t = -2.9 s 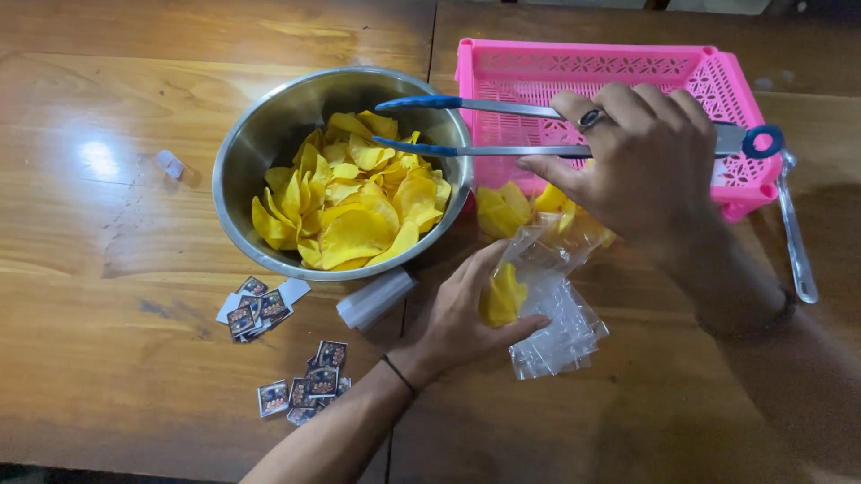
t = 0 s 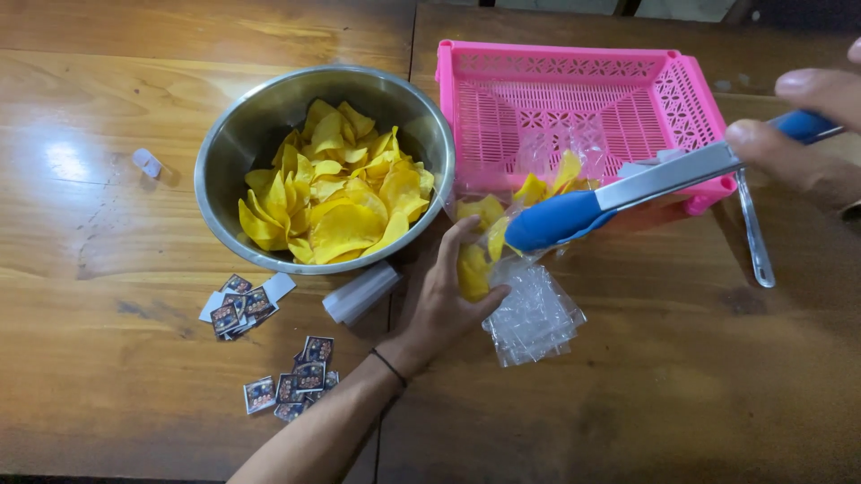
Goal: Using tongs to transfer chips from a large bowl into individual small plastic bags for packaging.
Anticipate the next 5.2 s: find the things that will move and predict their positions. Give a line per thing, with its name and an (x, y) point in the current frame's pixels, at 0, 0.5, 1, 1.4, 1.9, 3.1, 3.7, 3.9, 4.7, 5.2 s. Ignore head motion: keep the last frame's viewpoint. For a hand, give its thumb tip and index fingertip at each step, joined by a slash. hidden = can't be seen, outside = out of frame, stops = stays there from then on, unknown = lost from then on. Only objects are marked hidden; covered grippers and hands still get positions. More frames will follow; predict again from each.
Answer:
steel tongs with blue tips: hidden (695, 134) (602, 112) (463, 79) (444, 104) (712, 265) (687, 272) (682, 275) (644, 289) (630, 287)
wavy yellow chip: hidden hidden hidden hidden hidden (555, 192) (522, 212) (516, 221) (477, 256) (477, 254)

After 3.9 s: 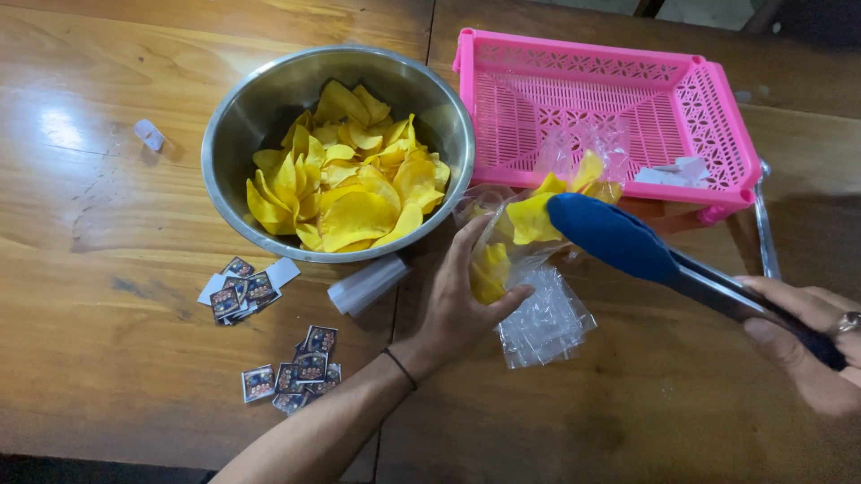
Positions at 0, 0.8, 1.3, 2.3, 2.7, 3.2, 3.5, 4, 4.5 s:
steel tongs with blue tips: (702, 282) (666, 294) (653, 292) (686, 230) (569, 135) (643, 103) (748, 127) (781, 137) (728, 129)
small clear bag of chips: (503, 251) (502, 260) (503, 259) (506, 261) (505, 265) (509, 267) (543, 270) (546, 274) (530, 287)
wavy yellow chip: (533, 218) (494, 251) (494, 249) hidden hidden hidden hidden hidden hidden
left hand: (531, 290)/(492, 217) (535, 294)/(495, 220) (529, 291)/(492, 218) (531, 290)/(500, 226) (536, 300)/(494, 216) (548, 325)/(490, 224) (552, 341)/(502, 227) (554, 353)/(511, 233) (547, 327)/(515, 243)
right hand: (756, 331)/(740, 283) (721, 324)/(711, 286) (709, 317)/(699, 289) (699, 295)/(682, 287) (541, 251)/(548, 226) (561, 238)/(579, 224) (607, 239)/(642, 233) (599, 248)/(639, 250) (590, 261)/(613, 268)

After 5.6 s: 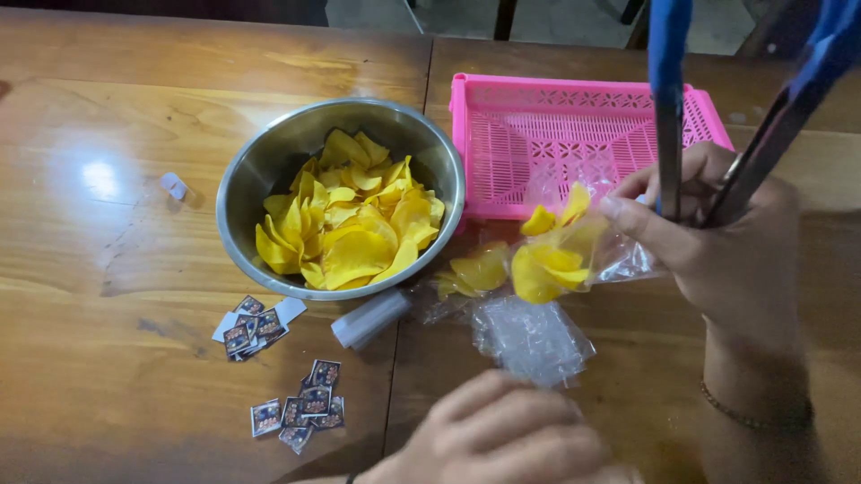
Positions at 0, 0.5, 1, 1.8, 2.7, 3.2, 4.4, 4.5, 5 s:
steel tongs with blue tips: (727, 114) (802, 112) (776, 167) outside outside (844, 120) (539, 154) (532, 176) (501, 187)
small clear bag of chips: (572, 258) (626, 250) (636, 243) (711, 241) (722, 231) (639, 277) (558, 313) (563, 318) (563, 329)
small clear bag of chips: (471, 273) (471, 273) (471, 273) (524, 255) (530, 234) (498, 222) stops
right hand: (609, 197)/(637, 202) (669, 172)/(717, 176) (696, 165)/(734, 177) (791, 147)/(840, 156) (771, 154)/(827, 159) (687, 202)/(735, 214) (582, 185)/(581, 157) (549, 204)/(573, 161) (467, 223)/(529, 185)

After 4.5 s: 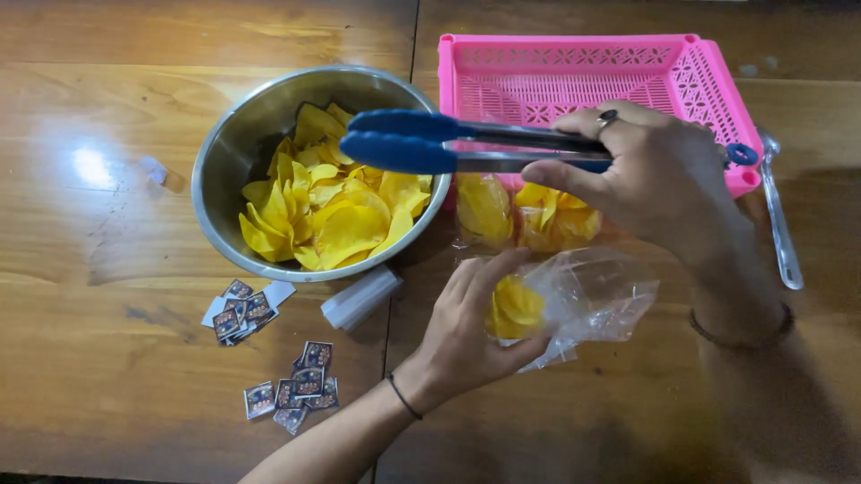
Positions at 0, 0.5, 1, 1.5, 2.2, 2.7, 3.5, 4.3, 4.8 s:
steel tongs with blue tips: (518, 148) (486, 162) (502, 160) (574, 92) (759, 71) (758, 96) (729, 130) (544, 122) (554, 121)
small clear bag of chips: (554, 298) (554, 310) (551, 308) (507, 268) (481, 253) (484, 252) (478, 247) (467, 235) (469, 234)
large round yellow chip: hidden (328, 192) (320, 190) (362, 92) (504, 107) (504, 160) (502, 213) (461, 235) (459, 237)
left hand: (547, 325)/(522, 256) (544, 335)/(521, 259) (543, 330)/(519, 259) (527, 308)/(493, 231) (519, 305)/(499, 224) (521, 309)/(504, 231) (512, 295)/(497, 248) (500, 279)/(488, 227) (509, 280)/(496, 242)
right hand: (535, 177)/(562, 129) (452, 202)/(517, 159) (481, 187)/(511, 136) (588, 130)/(622, 84) (776, 102)/(815, 56) (768, 118)/(828, 132) (761, 150)/(803, 144) (539, 243)/(570, 168) (515, 209)/(511, 198)

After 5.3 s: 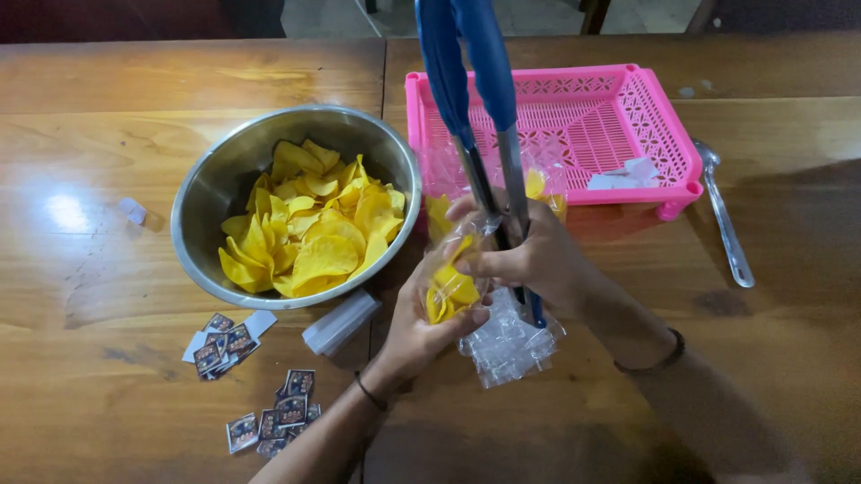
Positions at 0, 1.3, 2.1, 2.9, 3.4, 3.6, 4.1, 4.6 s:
steel tongs with blue tips: (490, 151) (460, 213) (529, 150) (501, 152) (477, 170) (492, 155) (479, 169) (459, 197)
left hand: (484, 312)/(474, 257) (485, 313)/(470, 251) (483, 306)/(471, 257) (486, 295)/(470, 260) (490, 304)/(474, 264) (469, 304)/(467, 265) (466, 309)/(459, 266) (472, 298)/(460, 267)
right hand: (451, 265)/(442, 200) (465, 284)/(452, 256) (482, 253)/(483, 220) (476, 263)/(468, 225) (467, 263)/(458, 231) (468, 273)/(459, 218) (463, 279)/(451, 227) (455, 285)/(441, 239)

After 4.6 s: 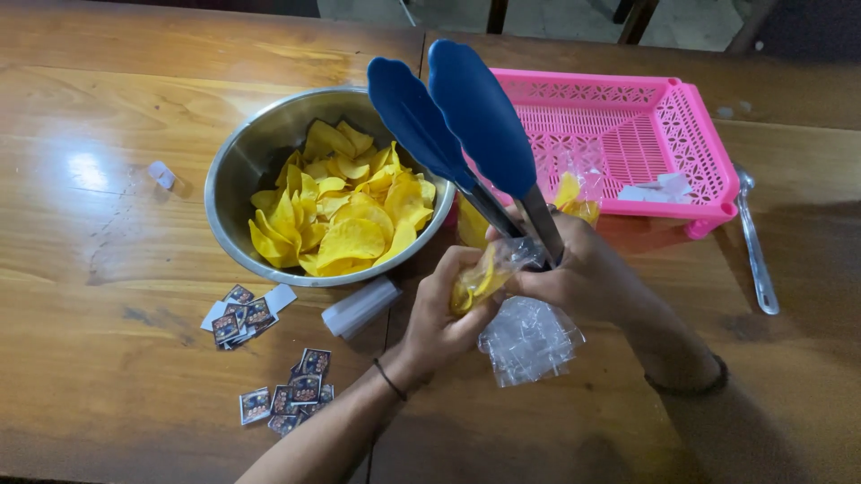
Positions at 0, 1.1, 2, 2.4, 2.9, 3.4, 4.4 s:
steel tongs with blue tips: (500, 191) (518, 171) (517, 173) (520, 167) (529, 168) (541, 167) (550, 167)
left hand: (502, 294)/(492, 262) (497, 290)/(485, 251) (489, 295)/(485, 264) (496, 288)/(485, 256) (497, 293)/(488, 261) (508, 290)/(485, 255) (516, 307)/(490, 265)
right hand: (487, 279)/(477, 232) (488, 277)/(489, 216) (487, 268)/(489, 227) (488, 268)/(489, 210) (500, 261)/(496, 208) (500, 260)/(503, 202) (506, 257)/(506, 210)

